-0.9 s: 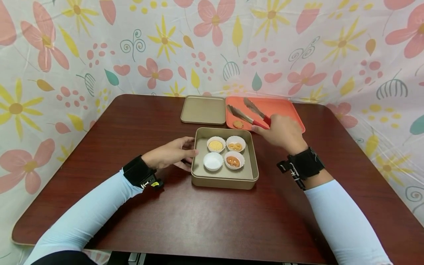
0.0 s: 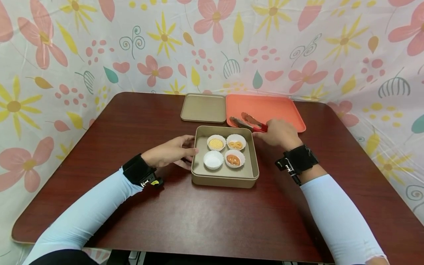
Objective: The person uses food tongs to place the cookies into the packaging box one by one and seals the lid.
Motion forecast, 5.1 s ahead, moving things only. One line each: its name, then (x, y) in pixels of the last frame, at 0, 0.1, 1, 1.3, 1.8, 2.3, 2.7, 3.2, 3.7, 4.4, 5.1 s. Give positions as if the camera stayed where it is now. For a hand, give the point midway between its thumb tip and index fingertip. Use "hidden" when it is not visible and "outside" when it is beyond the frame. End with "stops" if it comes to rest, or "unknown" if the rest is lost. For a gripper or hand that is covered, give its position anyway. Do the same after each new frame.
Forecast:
red-handled metal tongs: (257, 127) (257, 127) (257, 128) (258, 128) (261, 121) (258, 118) (251, 130) (247, 142) (244, 151) (242, 158) (242, 158)
round brown chocolate chip cookie: (239, 122) (239, 122) (242, 118) (242, 117) (245, 110) (235, 101) (224, 112) (218, 127) (215, 139) (214, 149) (211, 161)
right hand: (267, 135) (267, 136) (267, 136) (267, 136) (272, 131) (270, 129) (262, 141) (259, 152) (256, 159) (253, 166) (254, 166)

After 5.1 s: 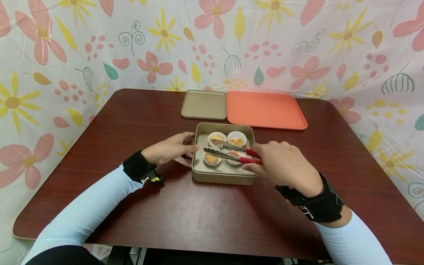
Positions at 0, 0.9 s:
red-handled metal tongs: (242, 155) (246, 115)
right hand: (255, 163) (258, 130)

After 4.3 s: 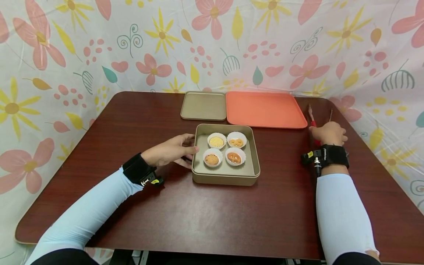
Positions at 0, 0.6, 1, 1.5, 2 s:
left hand: (205, 143) (201, 138) (186, 119) (184, 106) (187, 110)
right hand: (328, 129) (330, 123) (332, 110) (330, 107) (319, 96)

